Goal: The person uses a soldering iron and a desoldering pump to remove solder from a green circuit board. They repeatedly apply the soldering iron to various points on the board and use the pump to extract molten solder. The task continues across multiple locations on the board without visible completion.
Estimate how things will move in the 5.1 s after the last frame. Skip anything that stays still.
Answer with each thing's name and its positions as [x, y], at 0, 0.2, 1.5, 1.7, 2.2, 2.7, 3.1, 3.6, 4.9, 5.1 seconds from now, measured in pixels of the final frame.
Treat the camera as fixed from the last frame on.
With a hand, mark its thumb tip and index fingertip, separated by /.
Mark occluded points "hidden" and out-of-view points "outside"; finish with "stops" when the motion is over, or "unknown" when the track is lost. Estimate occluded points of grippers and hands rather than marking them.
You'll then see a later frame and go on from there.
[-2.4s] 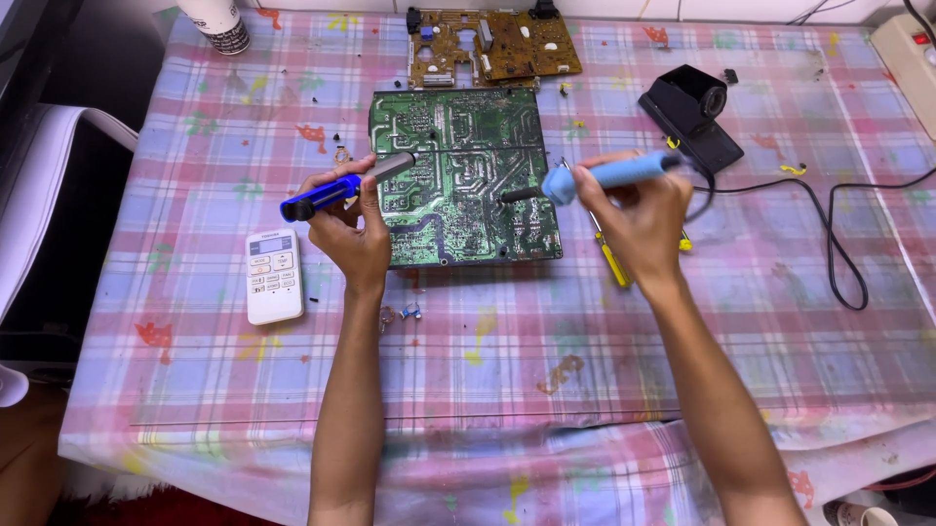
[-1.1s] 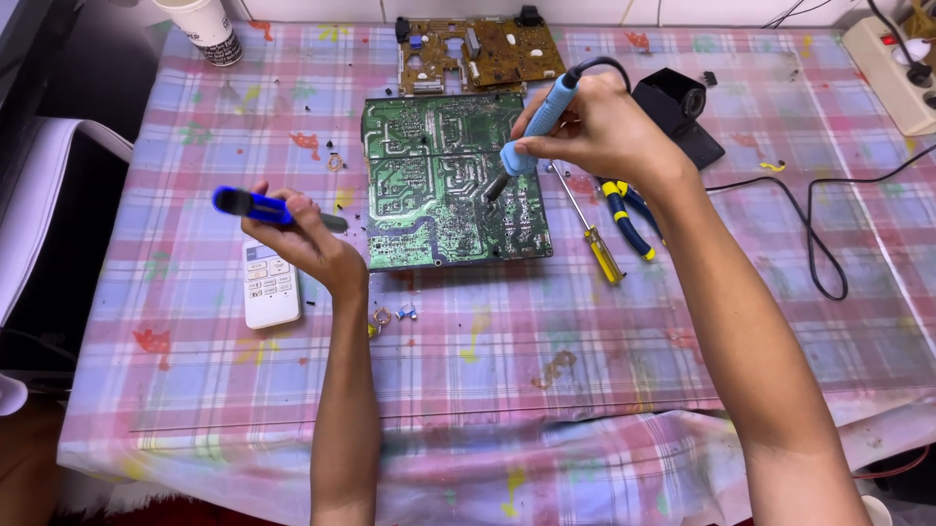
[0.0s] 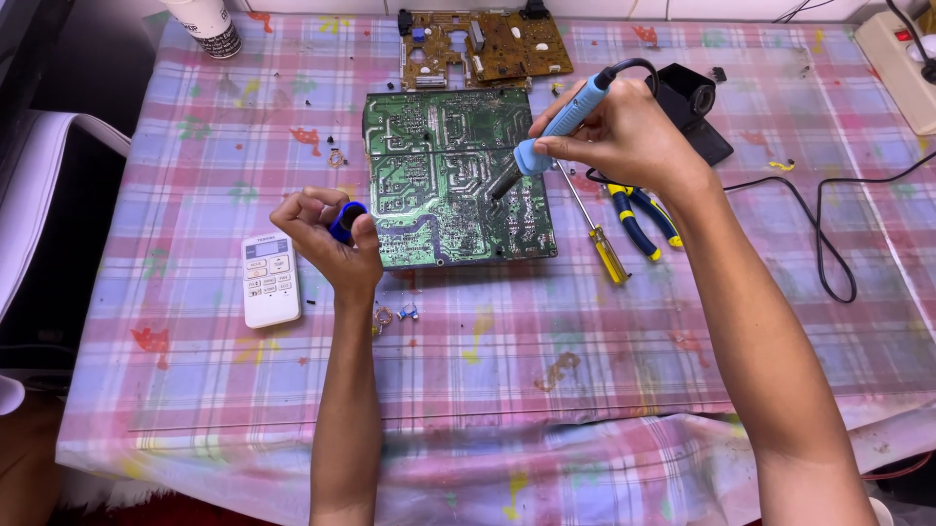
light blue soldering iron: [550, 136] [549, 137] [535, 133] [532, 141] [538, 150] [588, 212] [588, 236] [587, 239] [616, 230] [614, 232]
blue and silver desoldering pump: [348, 224] [335, 212] [399, 194] [403, 194] [412, 194] [412, 193] [430, 196] [431, 197] [434, 160] [328, 180]
left hand: [360, 218]/[318, 210] [330, 210]/[308, 230] [411, 192]/[380, 180] [420, 192]/[387, 180] [428, 199]/[396, 178] [423, 197]/[390, 181] [444, 202]/[413, 188] [441, 202]/[413, 191] [448, 154]/[426, 138] [338, 172]/[301, 172]
right hand: [533, 146]/[537, 136] [534, 146]/[537, 133] [522, 125]/[531, 129] [523, 144]/[524, 140] [524, 154]/[530, 149] [584, 201]/[589, 199] [590, 231]/[594, 226] [587, 235]/[591, 233] [622, 228]/[625, 224] [617, 227]/[620, 222]

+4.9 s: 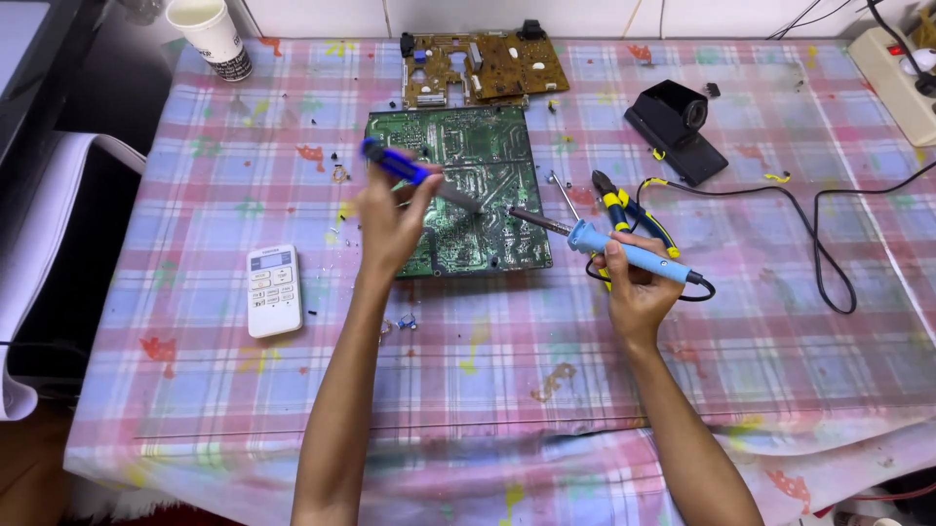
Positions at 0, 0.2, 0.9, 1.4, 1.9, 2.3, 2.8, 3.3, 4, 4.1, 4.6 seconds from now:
light blue soldering iron: [604, 244] [602, 246] [604, 241] [607, 242] [602, 243] [594, 224] [530, 143] [523, 136] [521, 146] stops
blue and silver desoldering pump: [426, 178] [323, 199] [324, 201] [322, 202] [313, 204] [312, 205] [321, 208] stops
left hand: [439, 173]/[418, 158] [334, 191]/[298, 192] [333, 196]/[299, 197] [334, 196]/[298, 198] [329, 197]/[294, 198] [327, 198]/[291, 199] [334, 205]/[297, 202] stops
right hand: [609, 242]/[612, 238] [604, 241]/[608, 236] [615, 234]/[617, 232] [616, 237]/[618, 234] [617, 238]/[615, 236] [596, 211]/[599, 215] [518, 147]/[522, 144] [511, 138]/[520, 133] [513, 157]/[512, 149] stops

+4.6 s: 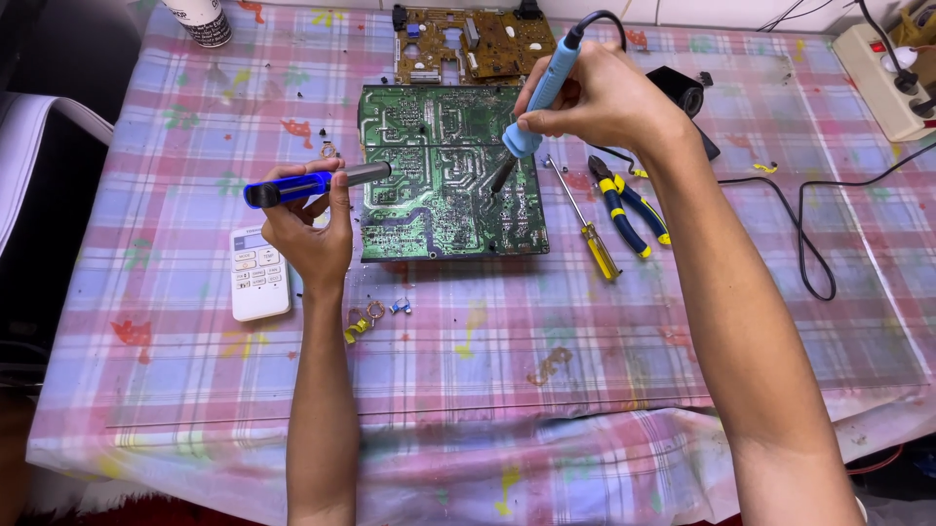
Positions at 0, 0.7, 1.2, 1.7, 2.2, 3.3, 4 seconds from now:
light blue soldering iron: [534, 117] [593, 149] [684, 233] [688, 233] [697, 238] [766, 142] [763, 148]
blue and silver desoldering pump: [326, 181] [402, 240] [401, 233] [360, 209] [356, 142] [409, 275] [408, 271]
green circuit board: [452, 171] [452, 171] [456, 166] [451, 154] [473, 129] [463, 182] [465, 177]
left hand: [338, 173]/[302, 170] [448, 276]/[442, 234] [451, 249]/[440, 244] [424, 196]/[430, 208] [435, 135]/[419, 141] [471, 263]/[451, 278] [475, 254]/[462, 262]
right hand: [523, 126]/[522, 118] [576, 150]/[577, 136] [695, 233]/[701, 229] [703, 236]/[708, 231] [708, 238]/[708, 230] [778, 135]/[779, 136] [583, 246]/[591, 224]

